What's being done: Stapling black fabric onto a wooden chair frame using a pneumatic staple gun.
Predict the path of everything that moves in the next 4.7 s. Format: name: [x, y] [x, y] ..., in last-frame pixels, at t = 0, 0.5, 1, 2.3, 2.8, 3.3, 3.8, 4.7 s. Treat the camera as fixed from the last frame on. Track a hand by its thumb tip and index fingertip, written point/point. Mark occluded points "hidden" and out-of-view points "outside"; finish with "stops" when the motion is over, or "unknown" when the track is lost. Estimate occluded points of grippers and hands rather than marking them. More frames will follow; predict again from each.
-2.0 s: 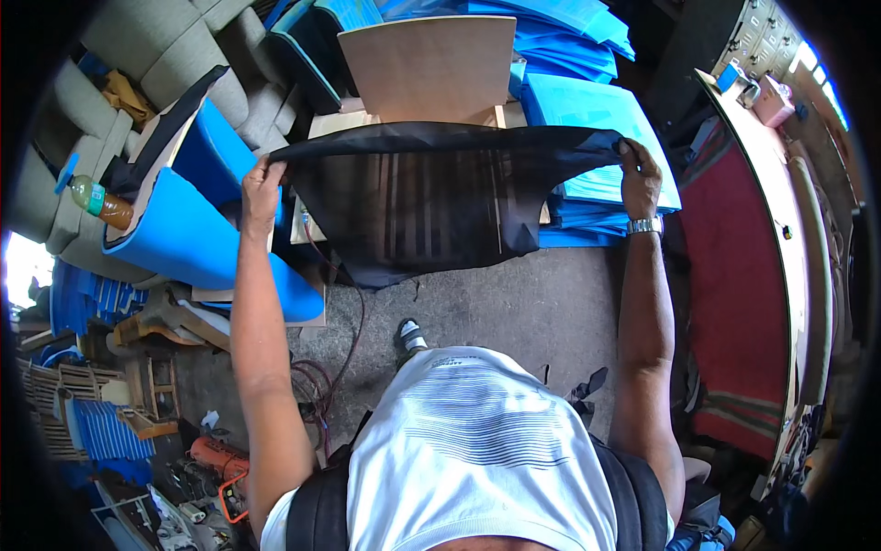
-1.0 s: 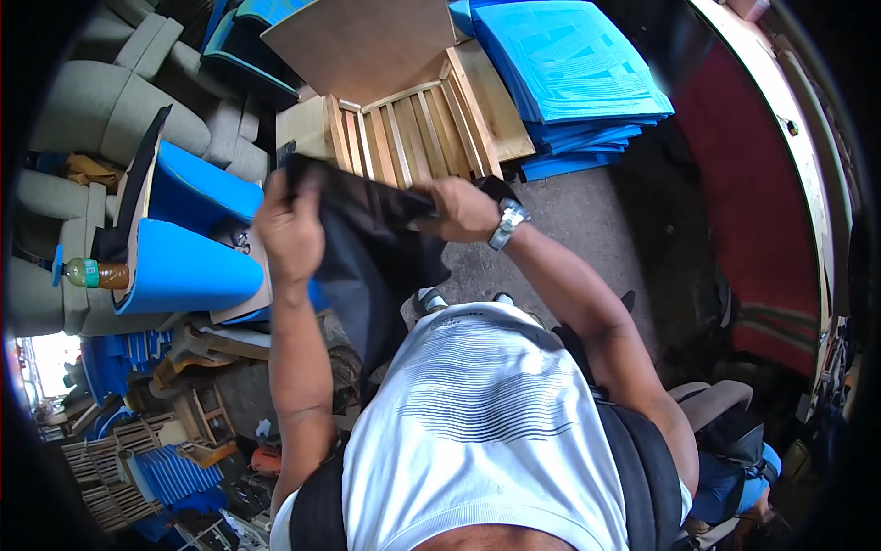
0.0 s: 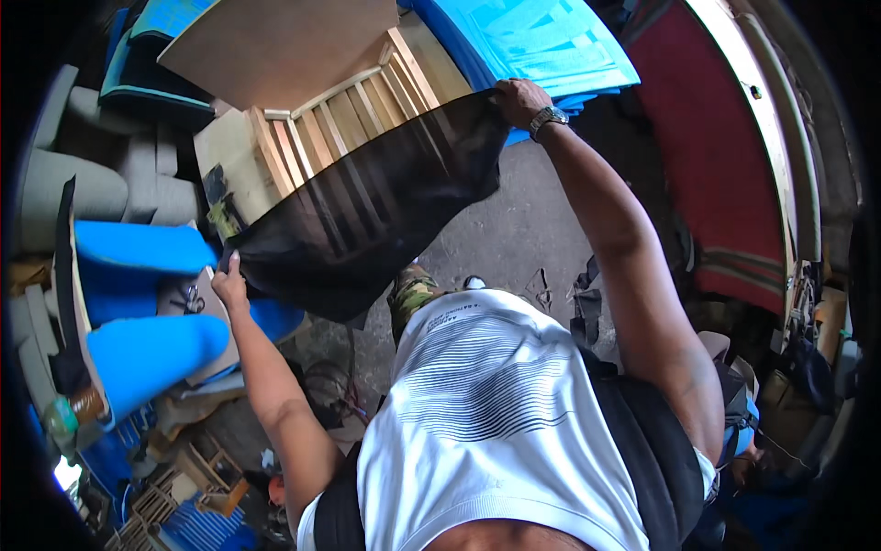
black fabric sheet: [369, 207] [341, 162] [349, 158] [367, 171] stops
green pneumatic staple gun: [223, 218] [223, 218] [223, 218] [207, 217] [230, 251] [424, 245] [552, 131] [492, 137]
left hand: [236, 255]/[235, 258] [215, 153]/[210, 159] [212, 138]/[207, 145] [214, 223]/[205, 235] [243, 254]/[239, 260] [424, 283]/[419, 267] [467, 310]/[461, 301] [334, 299]/[324, 293]
right hand: [499, 96]/[497, 91] [434, 41]/[443, 41] [405, 32]/[410, 26] [415, 218]/[409, 212] [378, 242]/[377, 238] [422, 268]/[415, 269] [540, 151]/[539, 142] [480, 162]/[494, 153]

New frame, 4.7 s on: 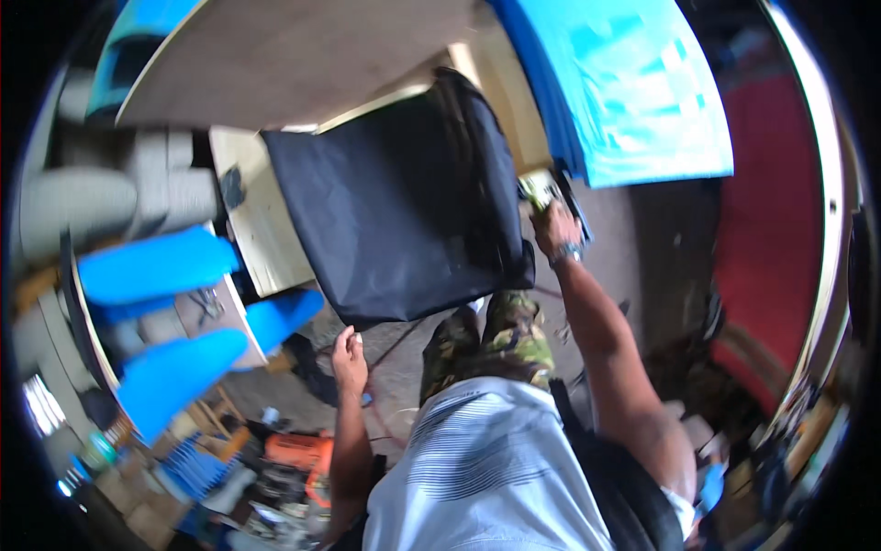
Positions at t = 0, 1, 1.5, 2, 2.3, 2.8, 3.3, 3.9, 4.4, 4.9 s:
black fabric sheet: [402, 207] [411, 221] [408, 216] [408, 212] [405, 210] [412, 207] [396, 206] [399, 215] [393, 211] [383, 210]
green pneumatic staple gun: [548, 196] [519, 168] stops
left hand: [358, 339]/[349, 330] [332, 263]/[319, 263] [265, 166]/[248, 161] [255, 161]/[258, 165] [246, 169]/[248, 163] [232, 182]/[231, 174] [234, 183]/[236, 174] [229, 185]/[227, 183] [422, 112]/[416, 93] [417, 98]/[407, 84]
right hand: [529, 218]/[547, 208] [504, 207]/[513, 192] [471, 108]/[466, 79] [509, 68]/[508, 60] [511, 54]/[511, 51] [528, 52]/[525, 46] [530, 56]/[525, 47] [513, 69]/[514, 66] [459, 92]/[463, 87] [456, 75]/[463, 75]

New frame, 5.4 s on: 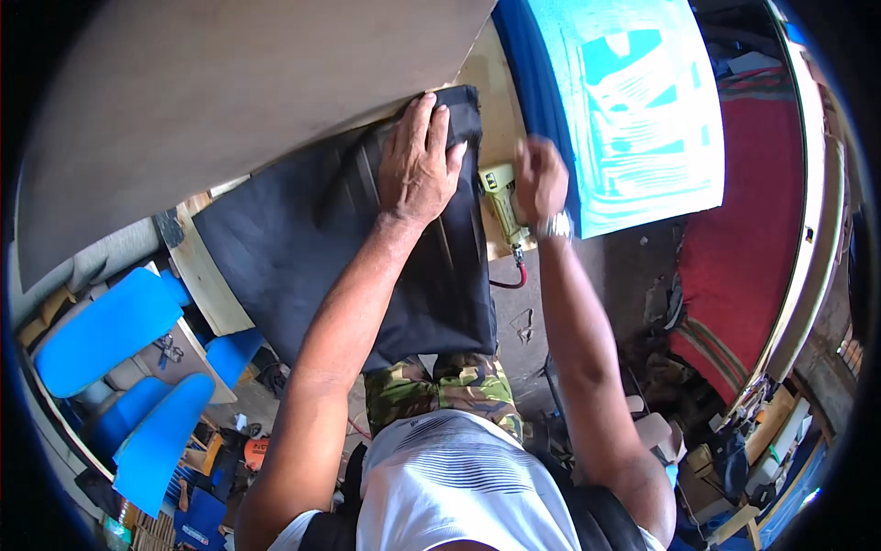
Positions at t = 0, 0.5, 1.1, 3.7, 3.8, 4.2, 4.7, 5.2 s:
black fabric sheet: [361, 241] [401, 254] [402, 268] [337, 226] [343, 224] [336, 227] [342, 246] [356, 244]
green pneumatic staple gun: [502, 196] [521, 201] [608, 191] [379, 148] [384, 141] [372, 142] [369, 233] [417, 254]
left hand: [461, 147]/[446, 110] [466, 147]/[457, 104] [453, 149]/[456, 107] [405, 146]/[412, 121] [422, 152]/[424, 122] [403, 143]/[424, 124] [342, 156]/[333, 136] [326, 148]/[316, 145]
right hand: [514, 150]/[522, 150] [519, 237]/[530, 224] [597, 198]/[567, 214] [380, 180]/[423, 142] [384, 175]/[429, 138] [389, 174]/[421, 153] [372, 266]/[406, 222] [405, 294]/[430, 266]

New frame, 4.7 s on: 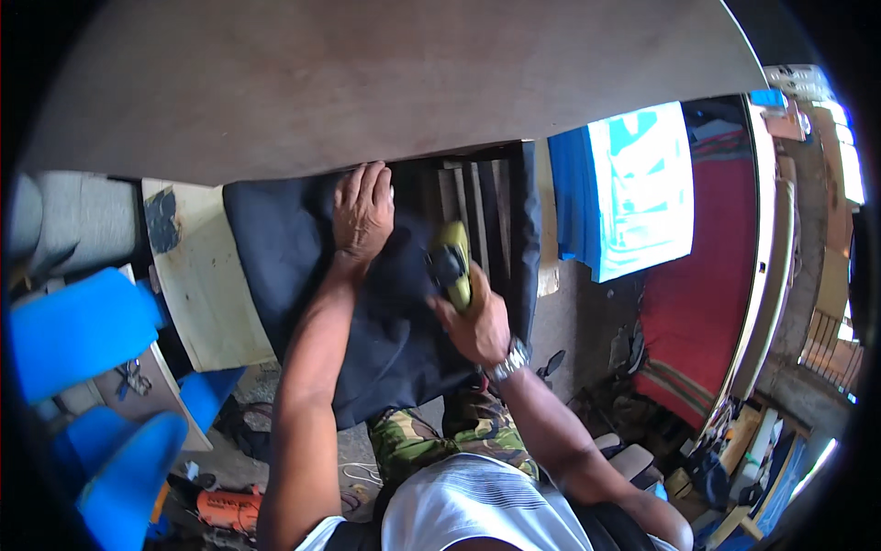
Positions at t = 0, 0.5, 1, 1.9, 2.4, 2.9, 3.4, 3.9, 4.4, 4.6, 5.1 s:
green pneumatic staple gun: [452, 264] [480, 292] [505, 272] [476, 234] [444, 180] [447, 166] [449, 160] [452, 155] [461, 164] [458, 169] [438, 192]
left hand: [396, 191]/[394, 169] [373, 182]/[364, 176] [360, 183]/[356, 172] [383, 212]/[376, 210] [372, 174]/[364, 175] [377, 174]/[370, 173] [386, 171]/[376, 171] [377, 168]/[364, 170] [331, 182]/[324, 175] [327, 178]/[318, 176] [325, 179]/[313, 181]
right hand: [437, 300]/[469, 261] [465, 329]/[480, 304] [490, 310]/[494, 314] [486, 289]/[490, 288] [462, 209]/[463, 217] [466, 197]/[466, 212] [466, 192]/[465, 209] [455, 182]/[458, 206] [456, 184]/[461, 208] [456, 184]/[460, 206] [456, 204]/[455, 221]

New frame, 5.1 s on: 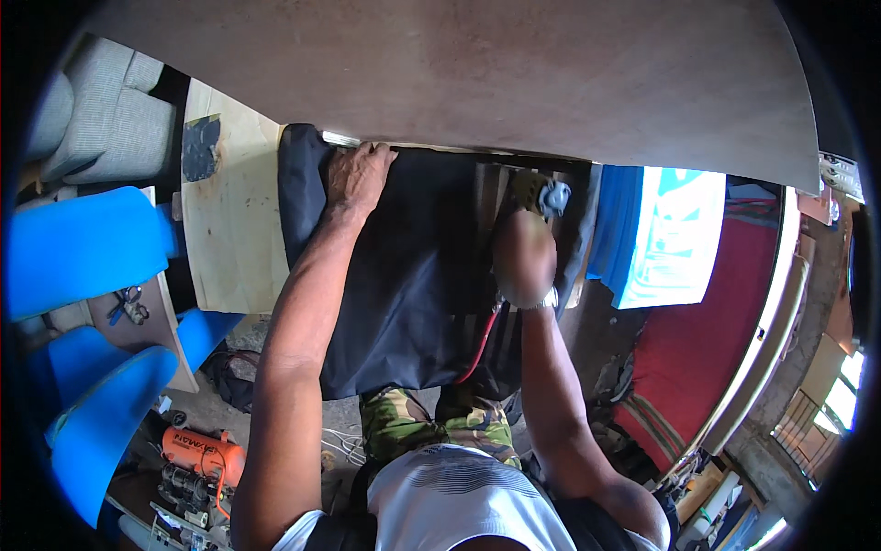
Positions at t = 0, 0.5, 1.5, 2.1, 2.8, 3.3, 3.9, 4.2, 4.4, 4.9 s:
black fabric sheet: [427, 269] [397, 264] stops
green pneumatic staple gun: [537, 204] [552, 269] [456, 309] [444, 224] [442, 251] [441, 269] stops
left hand: [390, 152]/[376, 151] [465, 282]/[456, 267] [397, 452]/[390, 442] [461, 510]/[463, 509] [375, 523]/[379, 518] [281, 529]/[280, 521] [241, 502]/[246, 498] [211, 494]/[217, 489] [160, 492]/[163, 489] [88, 460]/[87, 456]
right hand: [518, 210]/[510, 224] [540, 281]/[522, 295] [434, 308]/[456, 273] [435, 225]/[447, 202] [341, 478]/[334, 469] [335, 426]/[337, 418] [157, 395]/[160, 390] [141, 394]/[144, 392] [149, 444]/[153, 441] unknown

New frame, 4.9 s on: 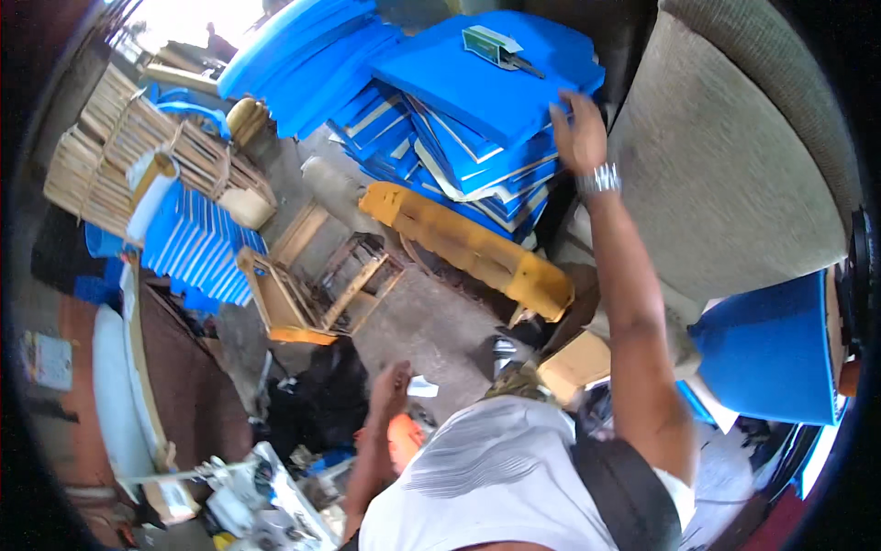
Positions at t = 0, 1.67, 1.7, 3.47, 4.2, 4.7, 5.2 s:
green and white staple box: [490, 47] [464, 53] [468, 72] [732, 503] [790, 495] hidden hidden
metal strip of staples: [527, 66] [472, 443] [468, 454] outside outside hidden hidden
left hand: [402, 374]/[401, 367] [452, 67]/[467, 48] [456, 87]/[479, 64] [720, 504]/[726, 490] [785, 499]/[786, 488] [779, 510]/[783, 500] unknown
right hand: [549, 109]/[556, 93] [455, 438]/[462, 445] [451, 452]/[454, 459] outside outside unknown

